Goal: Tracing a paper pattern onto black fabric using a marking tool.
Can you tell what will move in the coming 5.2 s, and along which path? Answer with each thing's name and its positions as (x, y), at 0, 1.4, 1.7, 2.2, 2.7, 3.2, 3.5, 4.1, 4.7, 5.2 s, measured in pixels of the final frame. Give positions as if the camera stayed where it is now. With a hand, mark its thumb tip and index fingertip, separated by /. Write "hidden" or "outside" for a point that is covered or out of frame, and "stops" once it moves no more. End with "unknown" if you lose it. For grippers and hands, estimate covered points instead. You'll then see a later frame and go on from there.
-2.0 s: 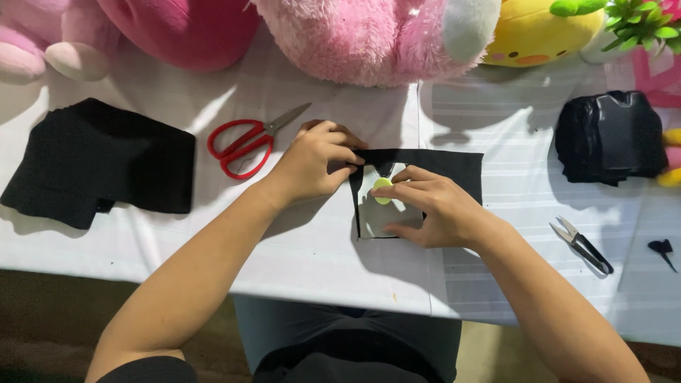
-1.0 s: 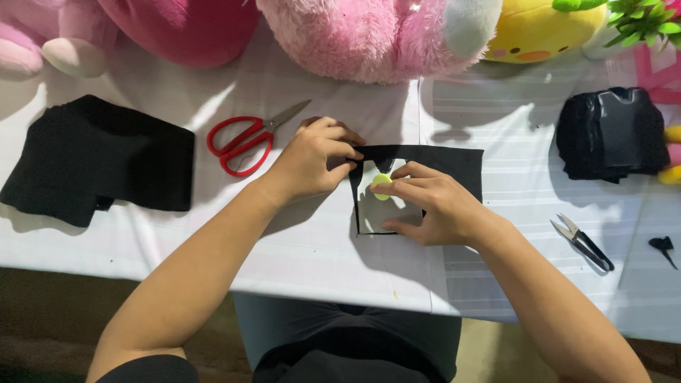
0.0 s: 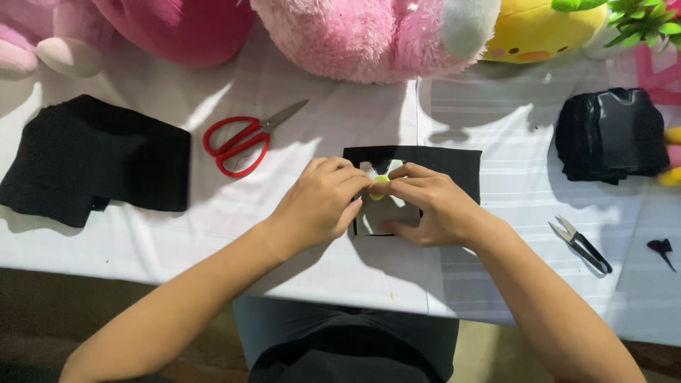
yellow-green tailor's chalk: (379, 186) (403, 164) (405, 163) (467, 223) (446, 258) (461, 166) (427, 120) (373, 143) (356, 156) (393, 169)
left hand: (361, 202)/(366, 186) (361, 206)/(371, 195) (368, 205)/(373, 193) (369, 205)/(370, 192) (362, 206)/(369, 195) (371, 214)/(371, 195) (370, 212)/(372, 195) stops
right hand: (380, 225)/(371, 192) (402, 195)/(398, 171) (405, 191)/(399, 167) (448, 264)/(460, 219) (436, 280)/(437, 256) (454, 192)/(451, 166) (430, 143)/(423, 120) (378, 147)/(379, 137) (365, 153)/(353, 151) (393, 169)/(370, 171)

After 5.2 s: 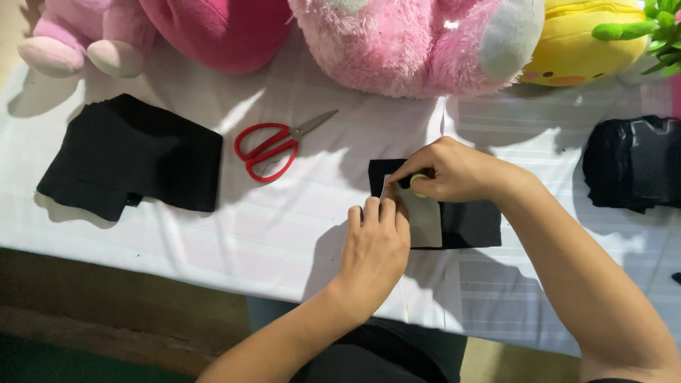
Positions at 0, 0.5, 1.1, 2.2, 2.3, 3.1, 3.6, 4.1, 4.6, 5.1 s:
yellow-green tailor's chalk: (419, 185) hidden hidden (383, 181) (381, 182) (380, 184) (380, 184) (381, 184) (385, 172) (383, 178)
left hand: (389, 224)/(396, 212) (389, 224)/(393, 227) (408, 230)/(406, 215) (411, 246)/(406, 238) (411, 247)/(405, 242) (409, 240)/(409, 213) (409, 241)/(408, 218) (409, 239)/(406, 217) (409, 237)/(405, 212) (407, 237)/(404, 211)
right hand: (420, 185)/(395, 185) (413, 178)/(396, 183) (414, 180)/(396, 183) (377, 187)/(377, 184) (374, 189)/(374, 186) (370, 191)/(385, 189) (367, 199)/(374, 197) (371, 194)/(379, 189) (380, 174)/(386, 175) (377, 178)/(393, 182)

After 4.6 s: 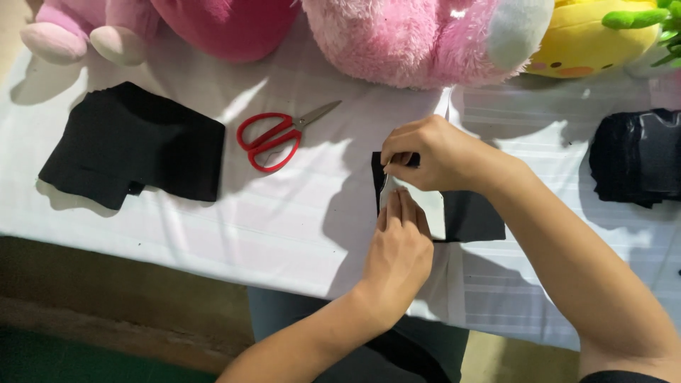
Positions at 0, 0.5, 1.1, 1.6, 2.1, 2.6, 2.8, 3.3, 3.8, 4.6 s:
yellow-green tailor's chalk: (389, 163) (388, 169) (390, 159) hidden hidden hidden hidden hidden hidden (408, 138)
left hand: (414, 229)/(409, 204) (411, 229)/(408, 203) (412, 233)/(408, 205) (414, 239)/(413, 212) (413, 239)/(415, 207) (423, 238)/(409, 214) (441, 236)/(411, 218) (458, 244)/(414, 220) (462, 243)/(414, 208) (448, 236)/(413, 200)
right hand: (385, 164)/(391, 166) (382, 169)/(397, 173) (391, 164)/(391, 163) (369, 191)/(383, 191) (373, 196)/(383, 196) (375, 205)/(372, 206) (376, 203)/(373, 203) (374, 218)/(371, 216) (376, 224)/(374, 222) (411, 136)/(414, 133)

